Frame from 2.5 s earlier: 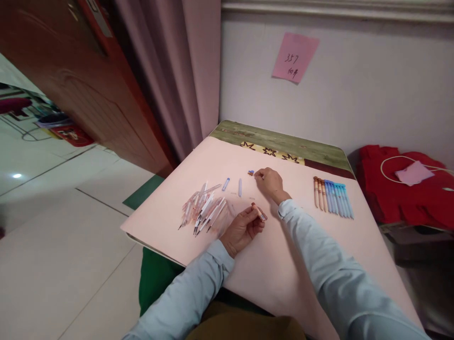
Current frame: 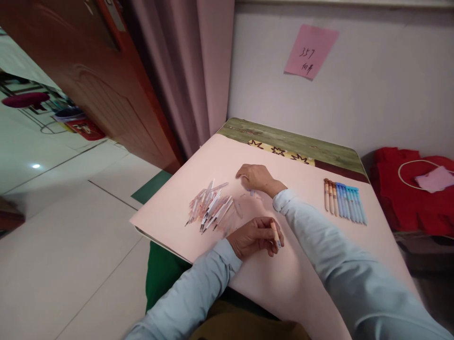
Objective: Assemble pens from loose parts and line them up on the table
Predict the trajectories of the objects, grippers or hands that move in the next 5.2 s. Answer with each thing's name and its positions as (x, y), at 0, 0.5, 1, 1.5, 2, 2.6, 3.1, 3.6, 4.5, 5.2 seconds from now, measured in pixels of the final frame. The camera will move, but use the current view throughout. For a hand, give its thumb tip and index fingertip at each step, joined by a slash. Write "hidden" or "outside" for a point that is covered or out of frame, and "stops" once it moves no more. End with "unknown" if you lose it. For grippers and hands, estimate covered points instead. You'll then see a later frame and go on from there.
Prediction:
orange upper pen barrel: (276, 235) (271, 253) (270, 249) (257, 204) (252, 202) (285, 244) (285, 245) (283, 243) (281, 243) (259, 209)
left hand: (277, 233)/(278, 237) (268, 249)/(275, 253) (266, 246)/(273, 250) (254, 202)/(258, 203) (250, 204)/(254, 201) (287, 244)/(285, 244) (287, 243)/(284, 245) (285, 240)/(284, 243) (283, 241)/(282, 243) (257, 209)/(259, 209)
right hand: (244, 178)/(238, 179) (219, 179)/(219, 179) (220, 178)/(221, 179) (275, 193)/(277, 195) (273, 196)/(274, 199) (274, 201)/(274, 203) (265, 198)/(263, 196) (259, 197)/(258, 193) (269, 191)/(267, 191) (284, 196)/(282, 198)

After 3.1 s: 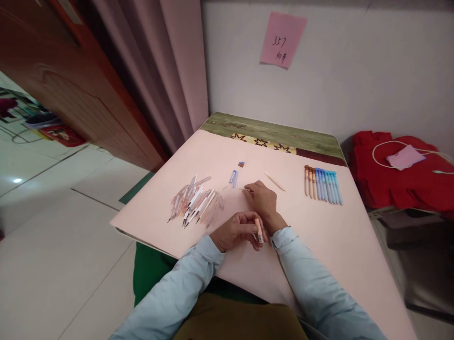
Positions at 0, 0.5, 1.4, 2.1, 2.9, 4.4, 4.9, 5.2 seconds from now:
orange upper pen barrel: (259, 230) (257, 229) (255, 230) (237, 201) (244, 209) (238, 199) stops
left hand: (260, 228)/(259, 232) (257, 226)/(259, 229) (256, 227)/(257, 229) (236, 200)/(238, 200) (243, 207)/(245, 207) (236, 199)/(238, 200) stops
right hand: (246, 190)/(245, 188) (240, 189)/(241, 186) (250, 183)/(250, 183) (264, 186)/(263, 188) (254, 191)/(252, 192) (246, 200)/(245, 198) (260, 194)/(257, 195) (248, 189)/(246, 190)

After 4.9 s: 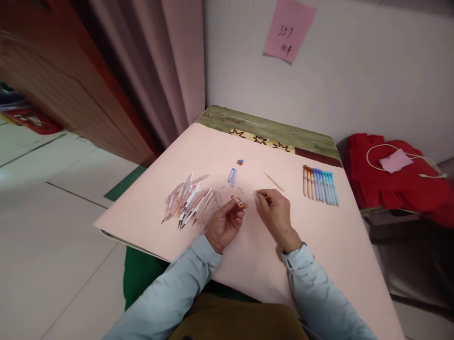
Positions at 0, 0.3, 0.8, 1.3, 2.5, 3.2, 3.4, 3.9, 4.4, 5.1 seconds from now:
orange upper pen barrel: (238, 201) (238, 202) (235, 198) (235, 199) (236, 198) (235, 198) (235, 198) (237, 197) (233, 147) (246, 155)
peach tapered lower pen barrel: (274, 180) (274, 180) (274, 180) (274, 180) (274, 180) (274, 180) (274, 180) (274, 180) (275, 180) (276, 159)
left hand: (236, 200)/(238, 200) (236, 201)/(240, 201) (232, 199)/(234, 198) (231, 200)/(234, 198) (232, 200)/(234, 198) (233, 199)/(234, 198) (233, 200)/(235, 198) (235, 196)/(236, 196) (230, 148)/(233, 146) (244, 155)/(246, 155)
right hand: (261, 195)/(257, 195) (248, 189)/(246, 189) (251, 186)/(251, 189) (275, 181)/(274, 178) (259, 193)/(259, 194) (245, 203)/(246, 206) (244, 203)/(245, 204) (251, 191)/(258, 196) (278, 183)/(278, 182) (273, 168)/(272, 167)

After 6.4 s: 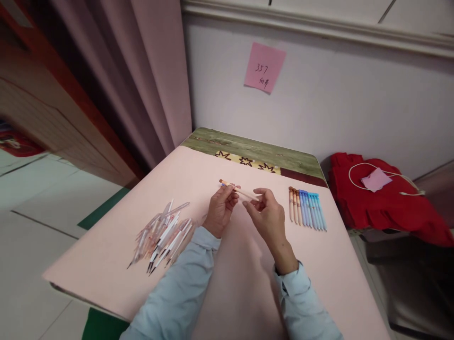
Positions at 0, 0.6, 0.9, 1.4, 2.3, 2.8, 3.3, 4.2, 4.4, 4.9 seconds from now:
orange upper pen barrel: (227, 184) (230, 186) (231, 185) (232, 186) (236, 189) (244, 187) (246, 190) (234, 190) stops
left hand: (233, 186)/(234, 186) (235, 187)/(237, 188) (237, 187)/(239, 189) (237, 188)/(242, 191) (245, 193)/(246, 194) (223, 188)/(220, 187) (225, 188)/(225, 188) (223, 180)/(225, 178) stops
right hand: (246, 201)/(253, 194) (246, 201)/(252, 200) (253, 196)/(249, 212) (251, 197)/(247, 212) (244, 201)/(246, 207) (248, 199)/(244, 203) (247, 200)/(243, 203) (247, 199)/(245, 197) stops

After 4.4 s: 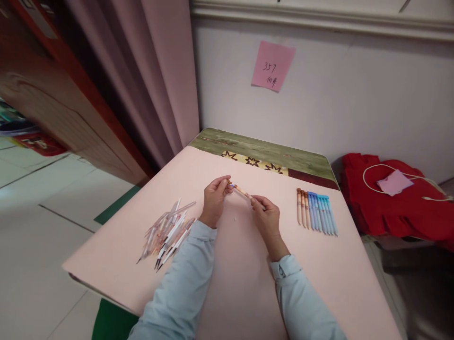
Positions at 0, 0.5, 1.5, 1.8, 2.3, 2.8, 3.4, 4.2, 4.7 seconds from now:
orange upper pen barrel: (238, 190) (240, 190) (239, 190) (237, 193) (235, 192) (288, 184) (296, 194) (296, 199) (296, 199)
peach tapered lower pen barrel: (250, 197) (251, 197) (251, 198) (247, 202) (244, 202) (290, 195) (296, 203) (297, 216) (297, 216)
small brown pen top: (230, 183) (231, 183) (232, 184) (231, 187) (230, 186) (288, 177) (296, 187) (295, 191) (295, 191)
left hand: (229, 180)/(230, 177) (230, 181)/(231, 178) (232, 183)/(233, 179) (232, 183)/(230, 182) (232, 182)/(229, 180) (232, 178)/(229, 180) (235, 180)/(232, 181) (217, 228)/(219, 229) (225, 250)/(227, 254)
right hand: (253, 199)/(251, 198) (253, 199)/(251, 198) (252, 199)/(251, 199) (247, 203)/(250, 204) (245, 205)/(246, 204) (290, 198)/(290, 201) (295, 204)/(297, 205) (238, 213)/(237, 215) (220, 215)/(228, 213)

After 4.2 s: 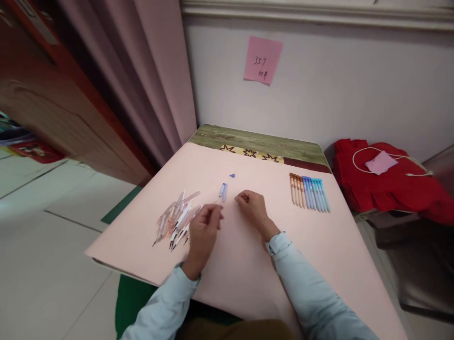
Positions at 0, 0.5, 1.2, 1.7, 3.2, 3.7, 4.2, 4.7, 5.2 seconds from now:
blue upper pen barrel: (221, 190) (221, 190) (221, 190) (221, 190) (250, 235) (250, 238) (251, 268) (249, 251) (230, 205)
pale blue tapered lower pen barrel: (225, 193) (225, 193) (236, 203) (247, 194) (251, 189) stops
left hand: (221, 209)/(223, 210) (230, 227)/(231, 231) (236, 203)/(236, 204) (251, 224)/(251, 231) (234, 230)/(245, 238) (235, 237)/(246, 242) (235, 275)/(249, 278) (238, 251)/(248, 256) (225, 202)/(227, 203)
right hand: (239, 198)/(238, 201) (222, 201)/(229, 200) (242, 209)/(244, 206) (252, 198)/(253, 198) (219, 203)/(217, 200) (228, 197)/(227, 198) (217, 217)/(211, 215) (229, 207)/(227, 208) (254, 196)/(254, 198)

